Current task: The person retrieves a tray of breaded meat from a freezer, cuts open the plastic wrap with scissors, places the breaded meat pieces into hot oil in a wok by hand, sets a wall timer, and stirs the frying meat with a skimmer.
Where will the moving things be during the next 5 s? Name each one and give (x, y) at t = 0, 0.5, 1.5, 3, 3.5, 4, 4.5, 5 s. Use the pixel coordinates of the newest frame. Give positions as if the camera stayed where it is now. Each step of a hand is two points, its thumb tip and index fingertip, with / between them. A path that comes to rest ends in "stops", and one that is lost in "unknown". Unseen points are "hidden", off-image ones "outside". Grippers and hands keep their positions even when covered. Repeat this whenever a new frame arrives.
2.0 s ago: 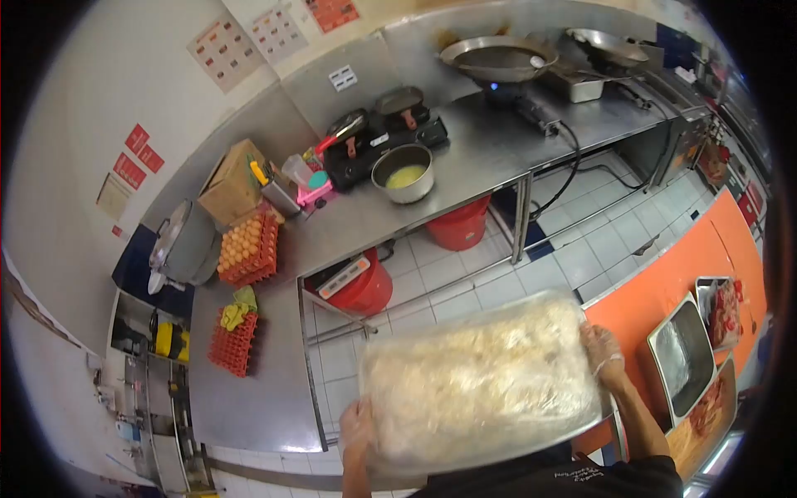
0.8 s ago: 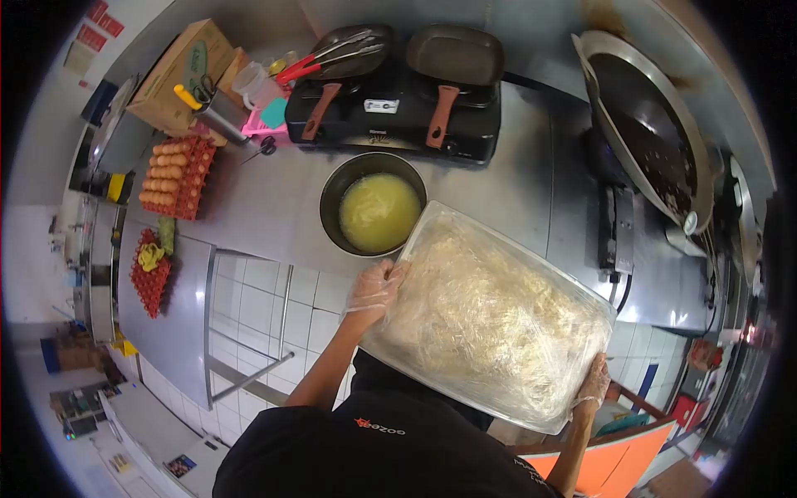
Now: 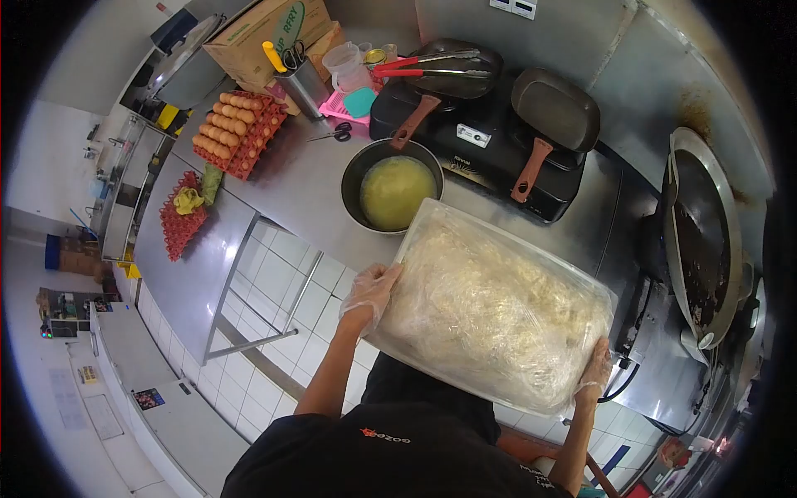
large metal tray: (491, 309) (490, 302) (472, 268) (481, 270) stops
clear plastic wrap: (491, 309) (490, 302) (471, 268) (484, 264) stops
black-handled scissors: (336, 133) (336, 133) (336, 133) (253, 113) (448, 327) (541, 398) (568, 409) (574, 382)
round pot of yellow liquid: (392, 186) (373, 189) (346, 182) stops
left hand: (397, 266)/(390, 281) (348, 224)/(352, 232) (335, 254)/(338, 264) (258, 122)/(258, 114) (418, 348)/(434, 357) (523, 422)/(537, 431) (542, 363)/(557, 360) (543, 337)/(555, 327)
right hand: (606, 340)/(592, 339) (605, 326)/(590, 331) (595, 287)/(579, 294) (490, 320)/(480, 316) (457, 335)/(432, 336) (541, 426)/(542, 400) (572, 418)/(564, 414) (578, 387)/(572, 392)

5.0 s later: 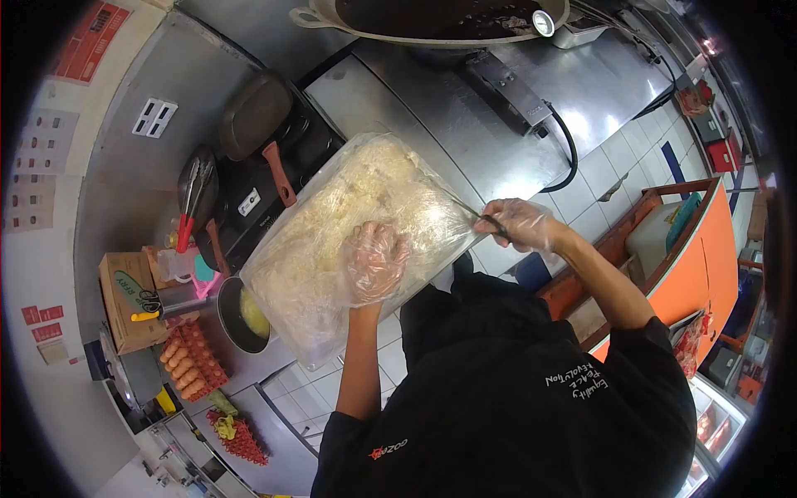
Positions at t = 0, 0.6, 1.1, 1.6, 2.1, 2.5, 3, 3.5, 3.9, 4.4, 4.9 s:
black-handled scissors: (481, 218) (463, 204) (442, 182) (440, 189) (438, 188) (431, 180) (422, 170) (404, 151) (404, 143) (401, 139) (414, 139)
left hand: (402, 240)/(396, 225) (401, 239)/(393, 227) (400, 238)/(393, 228) (398, 239)/(389, 230) (395, 240)/(388, 232) (396, 240)/(389, 232) (397, 242)/(390, 234) (399, 242)/(391, 236) (397, 243)/(390, 238) (397, 244)/(392, 237) (423, 187)/(421, 171)
right hand: (475, 225)/(487, 228) (455, 208)/(465, 211) (432, 180)/(444, 192) (436, 192)/(446, 195) (437, 195)/(443, 194) (423, 179)/(435, 189) (412, 171)/(426, 175) (398, 150)/(412, 158) (399, 141)/(408, 153) (397, 139)/(409, 146) (403, 135)/(413, 150)

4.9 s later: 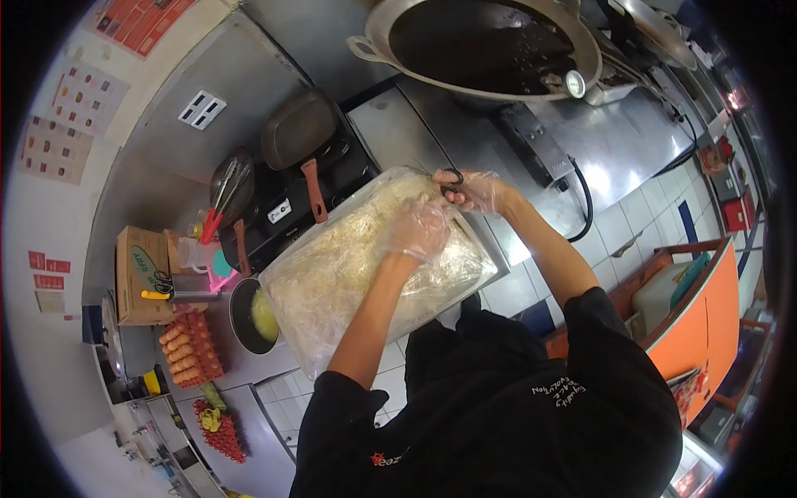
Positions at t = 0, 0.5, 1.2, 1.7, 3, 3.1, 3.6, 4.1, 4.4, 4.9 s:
clear plastic wrap: (367, 261) (371, 260) (372, 263) (371, 266) (372, 263) (368, 262) (351, 275) (362, 278) (340, 275) (348, 269)
black-handled scissors: (446, 181) (515, 228) (496, 228) (487, 230) (491, 274) (489, 282) (431, 322) (457, 318) (487, 204) (436, 182)
left hand: (447, 226)/(447, 211) (462, 241)/(458, 228) (465, 248)/(464, 241) (463, 247)/(464, 243) (454, 247)/(453, 245) (454, 245)/(451, 244) (433, 239)/(433, 237) (405, 223)/(390, 220) (409, 215)/(394, 214) (432, 207)/(420, 220)
right hand: (436, 175)/(443, 191) (516, 239)/(517, 236) (512, 209)/(504, 206) (495, 211)/(490, 211) (504, 278)/(503, 264) (498, 289)/(498, 274) (450, 322)/(450, 311) (477, 329)/(479, 311) (495, 221)/(499, 209) (455, 186)/(451, 181)

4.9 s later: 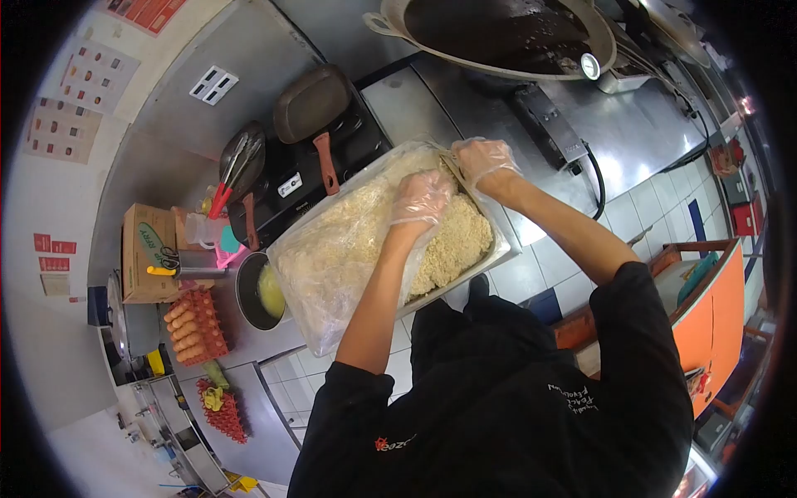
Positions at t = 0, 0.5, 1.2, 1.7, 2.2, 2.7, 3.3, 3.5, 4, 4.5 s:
clear plastic wrap: (359, 243) (354, 240) (353, 250) (347, 259) (335, 267) (326, 275) (320, 279) (316, 275) (317, 270) (314, 277)
black-handled scissors: (451, 154) (425, 140) (499, 178) (507, 207) hidden hidden hidden hidden (506, 212) (506, 212)
breaded meat piece: (461, 234) (461, 234) (461, 234) (461, 234) (439, 234) (439, 233) (412, 238) (412, 231) (472, 20) (477, 48)
left hand: (446, 179)/(433, 191) (443, 176)/(431, 192) (322, 234)/(320, 240) (387, 242)/(362, 214) (370, 253)/(346, 230) (365, 255)/(344, 235) (362, 257)/(343, 237) (361, 258)/(342, 239) (357, 256)/(337, 239) (462, 327)/(467, 290)
right hand: (469, 160)/(466, 156) (448, 137)/(446, 134) (491, 187)/(507, 177) (505, 216)/(516, 206) (442, 227)/(453, 200) (434, 228)/(450, 211) (417, 219)/(432, 199) (415, 218)/(430, 196) (477, 2)/(490, 5) (484, 37)/(491, 30)

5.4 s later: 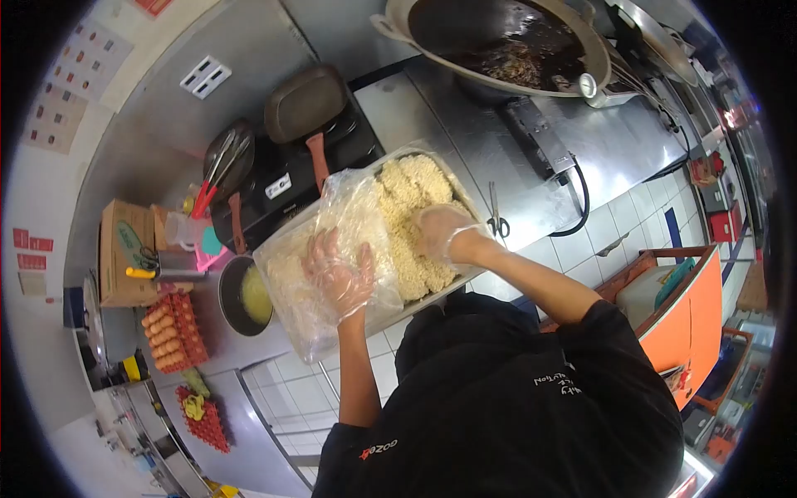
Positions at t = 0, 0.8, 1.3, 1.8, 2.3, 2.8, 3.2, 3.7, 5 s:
clear plastic wrap: (339, 255) (346, 261) (335, 268) (338, 263) (339, 259) (337, 267) (337, 266) (329, 271) (337, 262)
breaded meat piece: (430, 230) (429, 233) (437, 226) (445, 204) (482, 18) (462, 59) hidden hidden hidden
breaded meat piece: hidden hidden hidden hidden hidden hidden (383, 237) (380, 233) (451, 24)
left hand: (367, 248)/(336, 231) (330, 241)/(319, 249) (303, 231)/(295, 242) (307, 242)/(301, 251) (307, 242)/(302, 252) (306, 241)/(301, 250) (304, 242)/(299, 250) (292, 235)/(286, 244) (302, 246)/(299, 255)
right hand: (423, 244)/(426, 230) (418, 235)/(416, 225) (436, 208)/(438, 189) (453, 187)/(450, 171) (503, 5)/(496, 1) (456, 54)/(455, 40) (379, 244)/(380, 226) (378, 255)/(375, 229) (450, 16)/(452, 11)

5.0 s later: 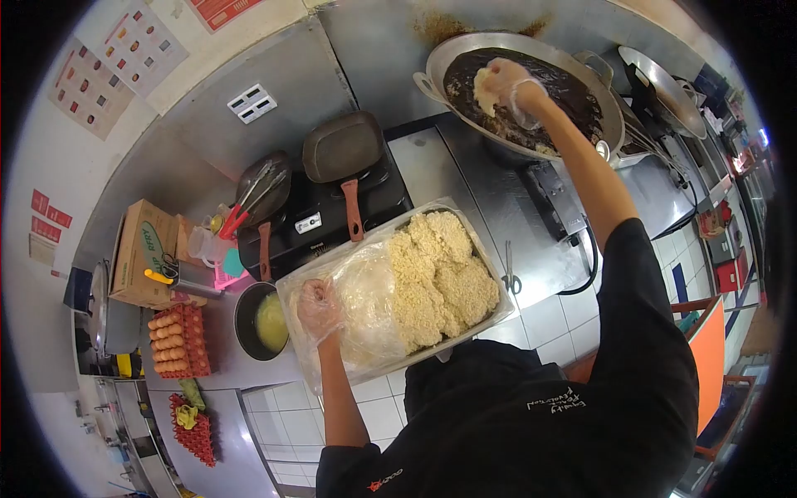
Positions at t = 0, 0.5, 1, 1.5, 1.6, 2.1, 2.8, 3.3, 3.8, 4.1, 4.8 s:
breaded meat piece: (408, 249) (408, 249) (406, 251) (401, 253) (399, 253) (405, 253) (435, 226) (548, 102) (596, 114) (589, 119) hidden
right hand: (486, 84)/(487, 77) (437, 109)/(441, 102) (400, 261)/(401, 243) (400, 258)/(402, 245) (400, 259)/(403, 246) (401, 257)/(411, 227) (436, 207)/(438, 209) (569, 81)/(557, 82) (596, 105)/(605, 103) (591, 82)/(596, 79) (420, 317)/(416, 287)

